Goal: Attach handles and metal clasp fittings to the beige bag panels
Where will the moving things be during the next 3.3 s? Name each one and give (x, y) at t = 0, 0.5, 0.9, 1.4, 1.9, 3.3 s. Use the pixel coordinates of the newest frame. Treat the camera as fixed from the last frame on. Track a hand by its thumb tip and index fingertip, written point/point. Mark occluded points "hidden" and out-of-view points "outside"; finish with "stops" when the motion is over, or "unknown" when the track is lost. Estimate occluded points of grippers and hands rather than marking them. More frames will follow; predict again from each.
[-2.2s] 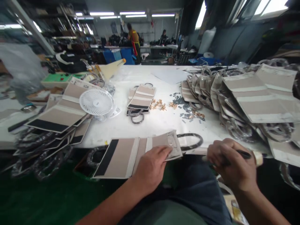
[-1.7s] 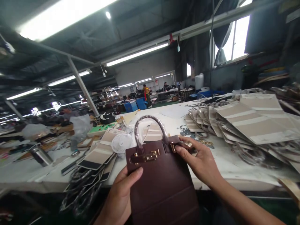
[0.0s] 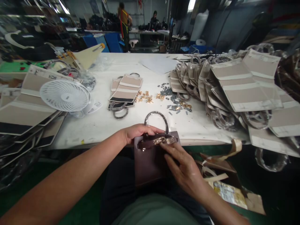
beige and burgundy bag panel with handles: (155, 166) (160, 163) (163, 178) (162, 192) (169, 189) (155, 190)
left hand: (154, 135)/(164, 134) (156, 135)/(167, 135) (174, 147)/(182, 148) (172, 172)/(174, 167) (188, 174)/(189, 171) (166, 164)/(167, 164)
right hand: (169, 159)/(161, 146) (182, 146)/(180, 146) (180, 147)/(179, 152) (180, 157)/(183, 164) (181, 160)/(184, 170) (174, 160)/(178, 176)

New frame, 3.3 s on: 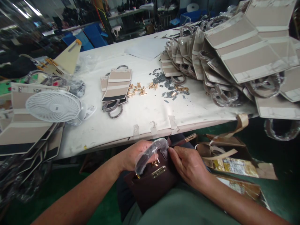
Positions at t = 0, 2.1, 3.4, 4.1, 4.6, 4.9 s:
beige and burgundy bag panel with handles: (154, 184) (139, 154) (119, 165) (133, 148) (134, 145) (138, 146)
left hand: (161, 159)/(164, 156) (110, 140)/(116, 128) (65, 159)/(89, 136) (98, 128)/(109, 120) (102, 127)/(112, 121) (114, 127)/(120, 123)
right hand: (170, 151)/(178, 165) (159, 143)/(163, 146) (91, 190)/(66, 169) (149, 118)/(155, 102) (149, 119)/(154, 105) (148, 118)/(152, 104)

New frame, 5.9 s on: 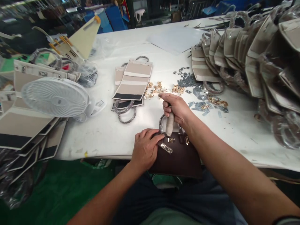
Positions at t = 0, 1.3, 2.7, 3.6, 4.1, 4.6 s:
beige and burgundy bag panel with handles: (176, 159) (178, 157) hidden (223, 189) (238, 187) (231, 188)
metal hand tool with wrapped grip: (170, 119) (167, 121) hidden hidden (207, 173) (199, 176)
right hand: (161, 96)/(160, 95) (155, 102)/(156, 103) unknown

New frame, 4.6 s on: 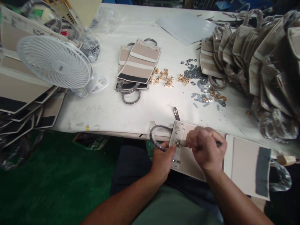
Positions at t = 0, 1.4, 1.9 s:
beige and burgundy bag panel with handles: (219, 159) (222, 171) (226, 167)
metal hand tool with wrapped grip: (199, 144) (193, 148) (218, 147)
right hand: (199, 131)/(201, 148) (183, 130)/(191, 148) (219, 131)/(221, 149)

